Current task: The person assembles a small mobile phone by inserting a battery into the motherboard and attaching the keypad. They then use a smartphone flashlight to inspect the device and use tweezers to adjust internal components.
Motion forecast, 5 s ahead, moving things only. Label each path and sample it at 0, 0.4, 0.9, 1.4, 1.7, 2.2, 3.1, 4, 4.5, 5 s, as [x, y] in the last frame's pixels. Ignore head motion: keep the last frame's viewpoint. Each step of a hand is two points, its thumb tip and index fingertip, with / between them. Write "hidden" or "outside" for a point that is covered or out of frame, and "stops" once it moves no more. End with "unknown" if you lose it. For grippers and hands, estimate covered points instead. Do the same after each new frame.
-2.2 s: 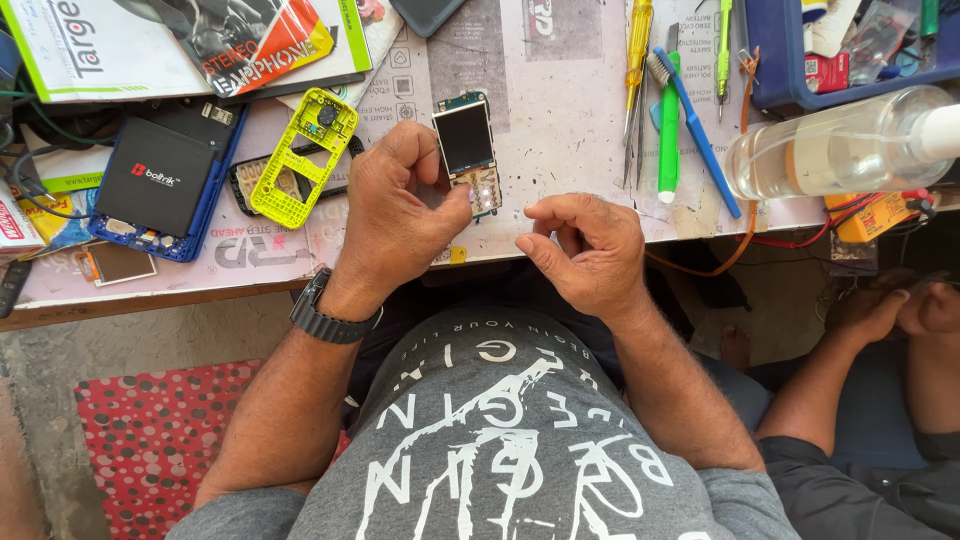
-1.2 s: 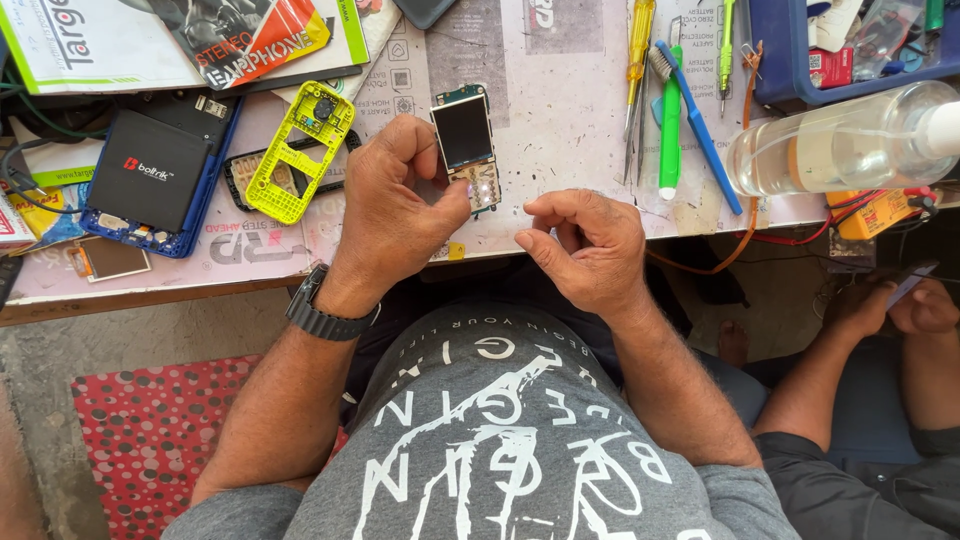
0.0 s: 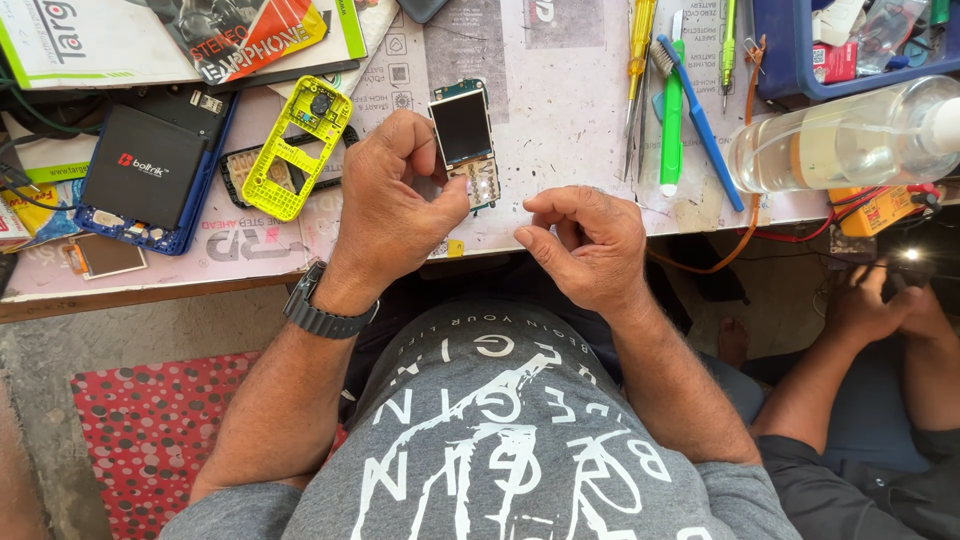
phone motherboard with small screen: [465, 144] [463, 144] [390, 143] [383, 148] [393, 135] [481, 146] [490, 163] [488, 168] [479, 170] [455, 187]
smartphone with picture case: [909, 270] [909, 270] [909, 270] [909, 270] [930, 445] [877, 391] [557, 163] [590, 179] [573, 178] [546, 156]
left hand: [464, 180]/[422, 174] [463, 180]/[418, 175] [390, 187]/[355, 181] [378, 181]/[376, 163] [388, 169]/[357, 167] [475, 179]/[432, 174] [489, 191]/[441, 188] [485, 197]/[436, 195] [479, 197]/[431, 198] [452, 216]/[402, 215]
right hand: [519, 231]/[531, 206] [516, 233]/[529, 207] [519, 357]/[532, 339] [682, 475]/[749, 522] [800, 423]/outside [760, 372]/[891, 279] [580, 252]/[582, 85] [589, 255]/[616, 108] [561, 235]/[591, 107] [531, 208]/[571, 96]

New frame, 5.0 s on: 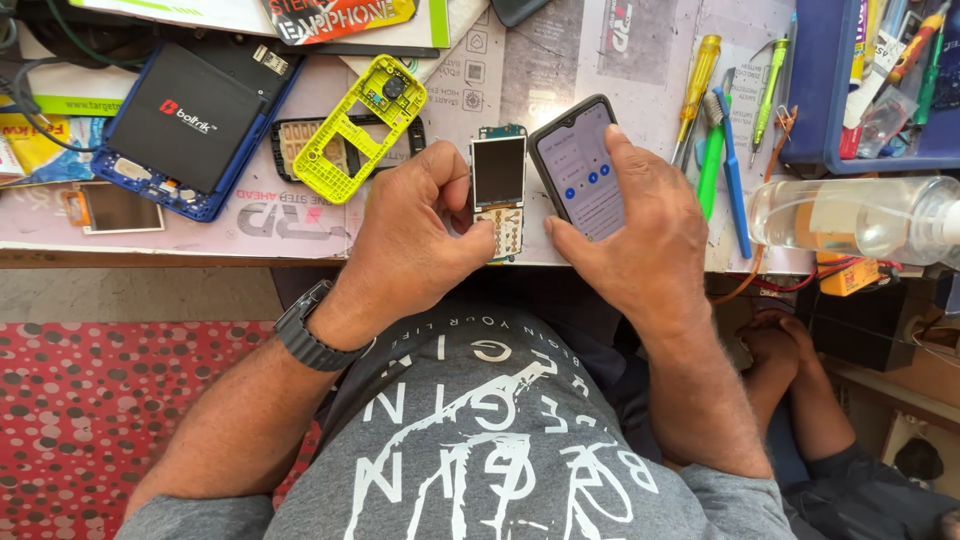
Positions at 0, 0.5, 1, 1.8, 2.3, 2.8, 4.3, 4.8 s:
phone motherboard with small screen: [498, 193] [498, 195] [493, 193] [502, 203] [504, 199] [502, 205] [499, 194] [517, 202]
smartphone with picture case: [588, 179] [585, 175] [589, 181] [589, 181] [589, 181] [589, 181] [582, 180] [642, 231]
left hand: [488, 222]/[442, 213] [488, 226]/[441, 215] [484, 226]/[438, 212] [504, 241]/[458, 222] [509, 236]/[459, 222] [495, 238]/[457, 226] [492, 226]/[453, 218] [505, 230]/[465, 221]
right hand: [555, 224]/[619, 125] [548, 219]/[604, 133] [544, 223]/[615, 134] [523, 253]/[515, 214] [532, 243]/[514, 220] [525, 242]/[513, 225] [559, 221]/[602, 155] [642, 316]/[711, 183]

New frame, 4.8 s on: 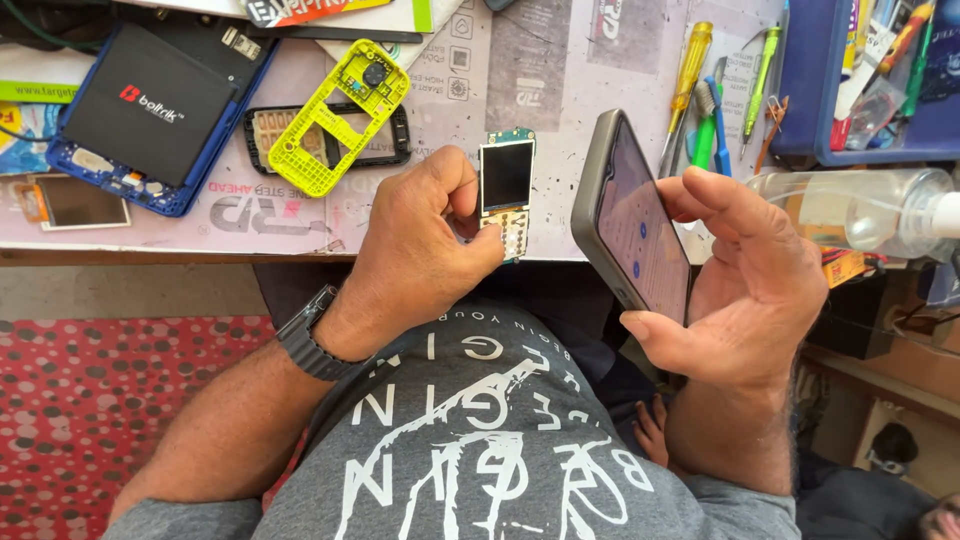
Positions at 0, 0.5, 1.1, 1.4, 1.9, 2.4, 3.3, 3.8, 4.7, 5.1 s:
phone motherboard with small screen: [506, 195] [524, 193] [529, 190] [533, 188] [530, 191] [525, 189] [497, 185] [480, 183] [454, 177] [459, 168]
smartphone with picture case: [633, 225] [600, 186] [631, 196] [625, 201] [639, 219] [618, 239] [627, 188] [623, 168] [552, 155] [556, 142]
left hand: [493, 223]/[452, 214] [520, 221]/[470, 214] [523, 212]/[479, 207] [525, 217]/[478, 213] [524, 221]/[475, 214] [512, 218]/[468, 215] [490, 217]/[448, 213] [474, 217]/[425, 215] [453, 211]/[406, 205] [460, 200]/[410, 193]
right hand: [633, 311]/[703, 175] [592, 254]/[666, 144] [630, 280]/[718, 150] [621, 271]/[704, 159] [639, 301]/[729, 178] [618, 305]/[700, 192] [693, 198]/[609, 151] [667, 170]/[599, 137] [534, 209]/[558, 126] [507, 186]/[583, 108]

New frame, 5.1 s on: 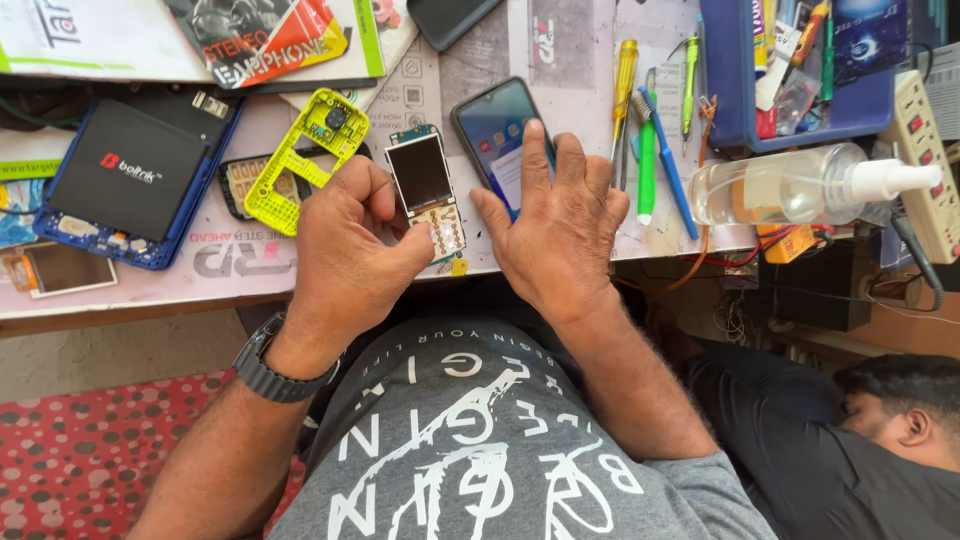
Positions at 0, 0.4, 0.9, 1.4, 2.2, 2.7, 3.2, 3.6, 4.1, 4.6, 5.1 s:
phone motherboard with small screen: [426, 193] [435, 202] [426, 215] [421, 220] [423, 222] [441, 211] [441, 202] [447, 202] [452, 211] [437, 191] [440, 187]
smartphone with picture case: [511, 159] [535, 155] stops
left hand: [431, 223]/[382, 222] [433, 232]/[396, 223] [422, 252]/[380, 241] [417, 256]/[372, 243] [421, 254]/[374, 244] [440, 240]/[392, 235] [450, 237]/[403, 227] [457, 237]/[415, 229] [452, 241]/[414, 236] [461, 201]/[420, 195] [461, 191]/[421, 167]
right hand: [474, 205]/[534, 126] [468, 210]/[486, 88] [554, 241]/[587, 216] [521, 275]/[554, 207] [506, 251]/[534, 157] [497, 265]/[518, 210] [470, 239]/[458, 212] [476, 231]/[468, 198] [472, 238]/[474, 179] [453, 239]/[458, 188] [493, 218]/[502, 148]

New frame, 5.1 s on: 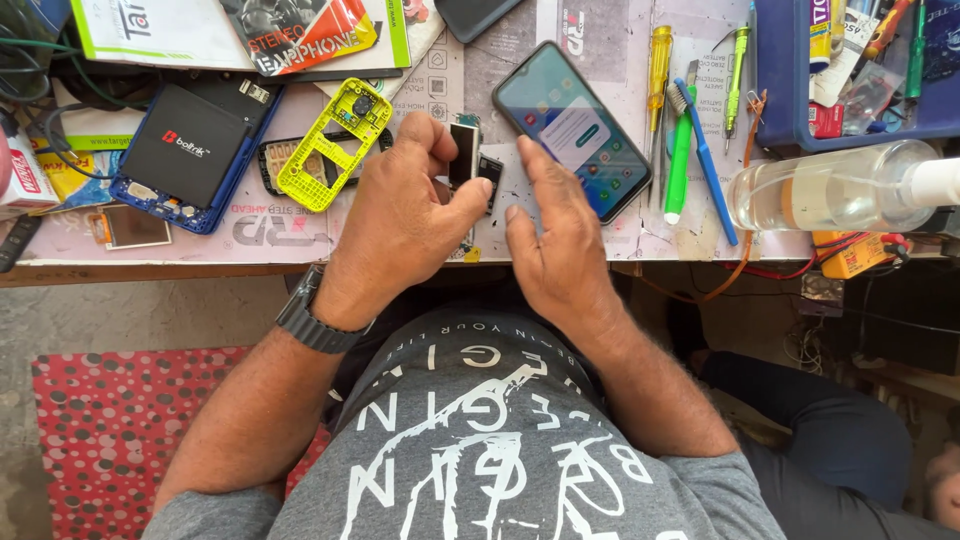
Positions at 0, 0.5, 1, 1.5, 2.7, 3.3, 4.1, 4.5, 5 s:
phone motherboard with small screen: [463, 177] [406, 200] [445, 195] [459, 203] [514, 220] [518, 212] [511, 194] [495, 189] [496, 192]
yellow phone housing: [334, 144] [334, 144] [334, 144] [334, 144] [345, 132] [467, 187] [467, 178] [479, 186] [487, 191]
left hand: [483, 182]/[447, 157] [392, 189]/[408, 165] [471, 213]/[427, 190] [457, 224]/[433, 204] [348, 124]/[328, 93] [430, 163]/[469, 140] [447, 184]/[458, 132] [467, 216]/[469, 138] [476, 215]/[474, 145]
right hand: [516, 210]/[527, 140] [485, 208]/[481, 157] [476, 198]/[471, 182] [479, 209]/[479, 184] [541, 209]/[523, 185] [541, 195]/[534, 176] [511, 220]/[522, 164] [488, 226]/[499, 165] [480, 228]/[498, 172]

